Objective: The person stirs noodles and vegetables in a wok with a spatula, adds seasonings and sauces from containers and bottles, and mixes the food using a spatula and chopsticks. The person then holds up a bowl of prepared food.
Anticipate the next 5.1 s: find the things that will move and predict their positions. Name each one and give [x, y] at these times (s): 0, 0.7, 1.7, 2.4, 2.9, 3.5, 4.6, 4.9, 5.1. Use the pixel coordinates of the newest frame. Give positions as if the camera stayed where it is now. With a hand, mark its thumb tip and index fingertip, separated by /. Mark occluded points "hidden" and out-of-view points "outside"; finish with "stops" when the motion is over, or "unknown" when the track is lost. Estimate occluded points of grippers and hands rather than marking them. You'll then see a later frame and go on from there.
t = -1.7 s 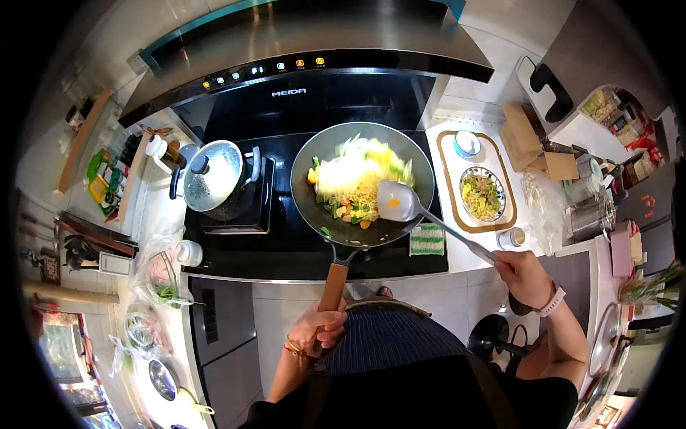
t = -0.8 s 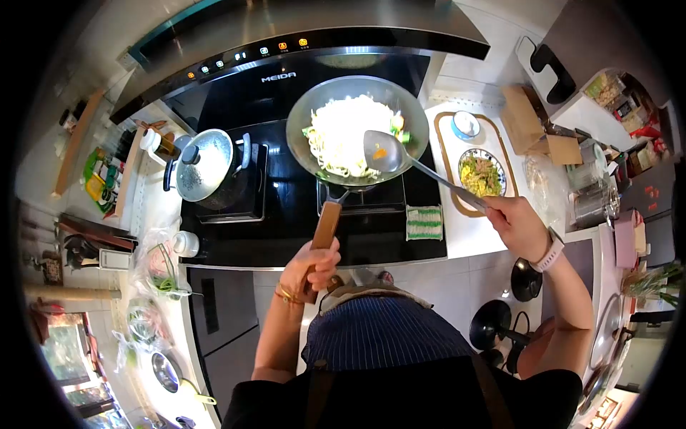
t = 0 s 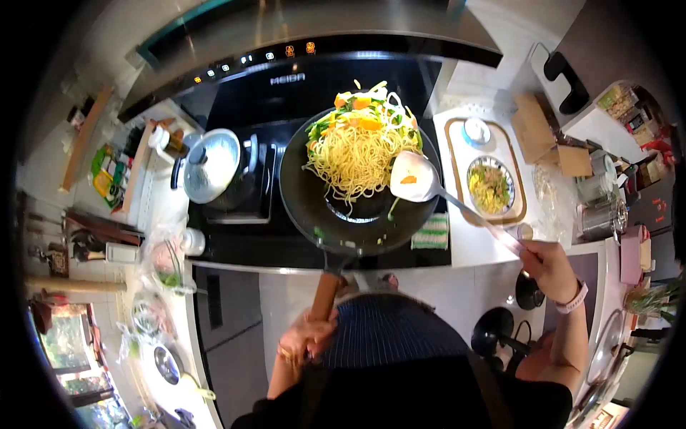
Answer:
wok with wooden handle: [359, 182] [367, 155] [372, 156] [371, 153] [371, 154] [371, 155] [373, 148] stops
metal spatula: [446, 196] [409, 175] [414, 166] [432, 162] [452, 161] [458, 190] [428, 234] stops
noodles and vegetables: [361, 145] [364, 160] [362, 160] [371, 159] stops
left hand: [327, 323]/[331, 318] [363, 276]/[361, 273] [361, 278]/[358, 274] [383, 268]/[382, 268] [359, 271]/[375, 280] [374, 270]/[380, 281] [216, 268]/[203, 268] [200, 237]/[180, 241] [208, 244]/[183, 230]
right hand: [526, 261]/[518, 253] [442, 204]/[440, 198] [452, 189]/[452, 188] [462, 199]/[461, 192] [474, 224]/[469, 223] [465, 255]/[460, 259] [467, 259]/[459, 262] [413, 265]/[417, 250] [227, 262]/[236, 245]

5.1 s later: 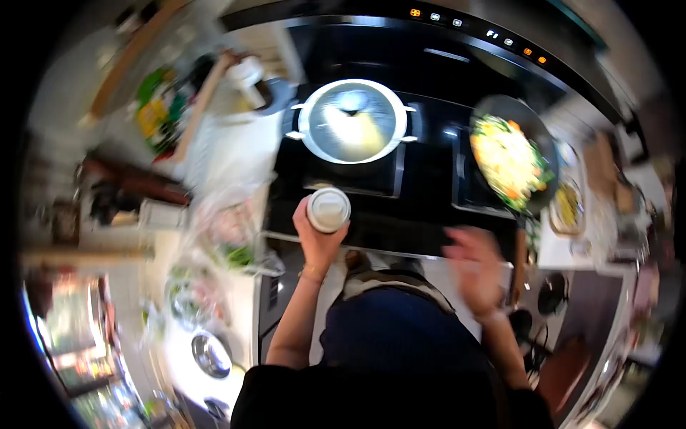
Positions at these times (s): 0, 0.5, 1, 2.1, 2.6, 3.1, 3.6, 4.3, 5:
white seasoning jar: [328, 212] [507, 183] [555, 161] [484, 165] [494, 173] [528, 179] [541, 171] [532, 170] [529, 170]
white jar lid with attached spoon: [328, 207] [567, 201] [582, 176] [570, 139] [573, 170] [548, 187] [573, 182] [575, 173] [580, 178]
left hand: [346, 221]/[311, 199] [502, 204]/[511, 155] [544, 179]/[567, 145] [487, 189]/[480, 144] [489, 195]/[492, 148] [515, 198]/[535, 159] [528, 188]/[550, 150] [525, 188]/[534, 146] [522, 191]/[532, 149]
right hand: [454, 256]/[454, 234] [565, 218]/[579, 200] [581, 187]/[587, 179] [572, 142]/[573, 144] [574, 173]/[577, 170] [549, 186]/[549, 186] [576, 190]/[578, 185] [581, 173]/[576, 173] [585, 177]/[582, 177]

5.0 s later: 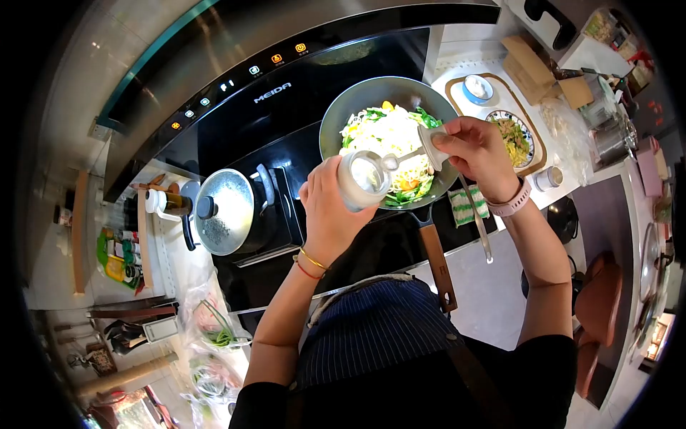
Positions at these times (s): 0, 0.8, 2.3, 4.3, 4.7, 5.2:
white seasoning jar: [362, 179] [324, 213] [65, 288] hidden hidden hidden
white jar lid with attached spoon: [432, 147] [337, 205] [60, 287] hidden hidden hidden
left hand: [372, 203]/[344, 158] [344, 237]/[301, 191] [74, 265]/[65, 276] unknown
right hand: [437, 141]/[440, 140] [345, 204]/[345, 185] [469, 318]/[479, 307] outside [590, 405]/[589, 405] [639, 337]/[638, 337]

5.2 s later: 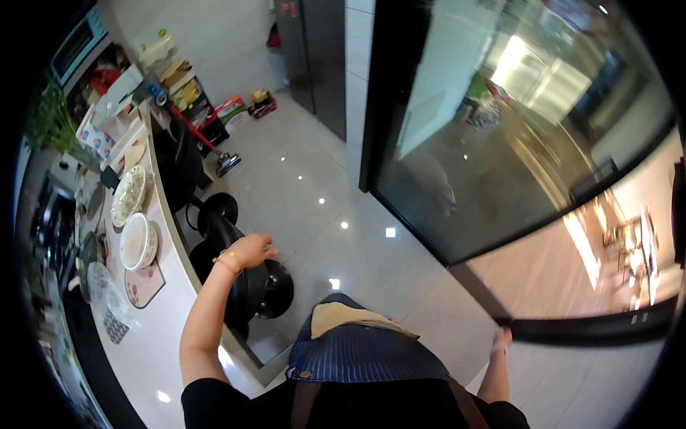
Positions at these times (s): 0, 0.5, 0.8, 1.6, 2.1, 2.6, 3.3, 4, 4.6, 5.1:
gray refrigerator door with display panel: [327, 64] [327, 64] [327, 64] outside outside outside outside hidden hidden hidden
sauce squeeze bottle with white cap: hidden hidden hidden hidden outside outside [242, 2] [315, 70] [462, 395] hidden
left hand: [277, 252]/[271, 244] [260, 131]/[257, 130] [292, 52]/[292, 53] [296, 5]/[296, 4] [275, 1]/outside [287, 3]/outside outside [313, 58]/[348, 77] [472, 371]/[480, 401] unknown
right hand: [496, 324]/[494, 325] [366, 180]/[369, 181] [366, 180]/[367, 181] [283, 32]/[287, 32] [266, 22]/[274, 17] [265, 23]/[278, 21] [253, 20]/[263, 22] [288, 84]/[311, 96] [427, 369]/outside unknown

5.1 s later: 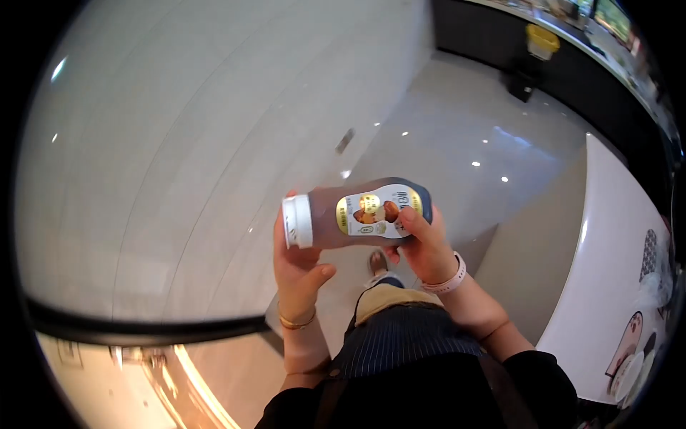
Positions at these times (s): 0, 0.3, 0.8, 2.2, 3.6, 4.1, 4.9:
sauce squeeze bottle with white cap: [359, 214] [469, 40] [570, 70] hidden hidden hidden hidden
left hand: [336, 261]/[291, 193] [428, 60]/[422, 35] [494, 93]/[491, 94] unknown
right hand: [405, 211]/[392, 187] [486, 48]/[502, 48] [569, 69]/[578, 71] unknown

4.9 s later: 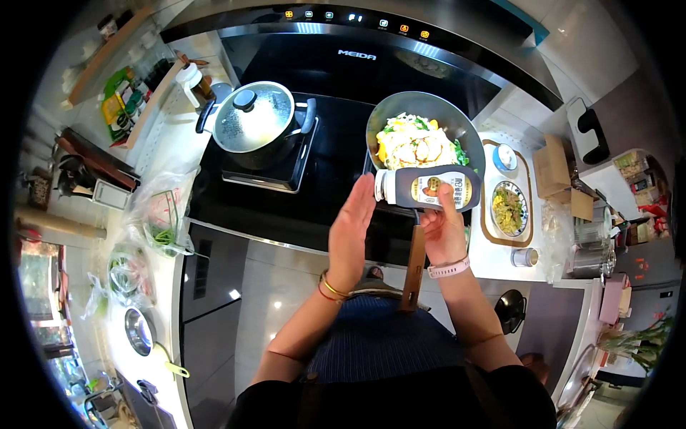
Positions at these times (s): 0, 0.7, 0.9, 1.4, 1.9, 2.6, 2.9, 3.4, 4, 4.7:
metal spatula: [458, 239] [458, 239] [458, 239] [473, 232] [489, 225] [491, 155] [478, 155] [466, 153] stops
sauce squeeze bottle with white cap: [429, 189] [271, 199] stops
left hand: [345, 207]/[361, 178] [259, 272]/[224, 249] [264, 297]/[237, 277] [333, 275]/[336, 270] [375, 264]/[385, 263] [383, 258]/[383, 267] [345, 276]/[361, 291] [110, 158]/[114, 164] [76, 74]/[58, 82] [125, 121]/[120, 114]
right hand: [447, 186]/[439, 185] [290, 193]/[271, 199] [287, 192]/[268, 192] [468, 227]/[462, 225] [475, 277]/[470, 293] [520, 189]/[519, 178] [507, 188]/[509, 179] [512, 209]/[528, 196] [479, 242]/[504, 227] [450, 254]/[470, 235]

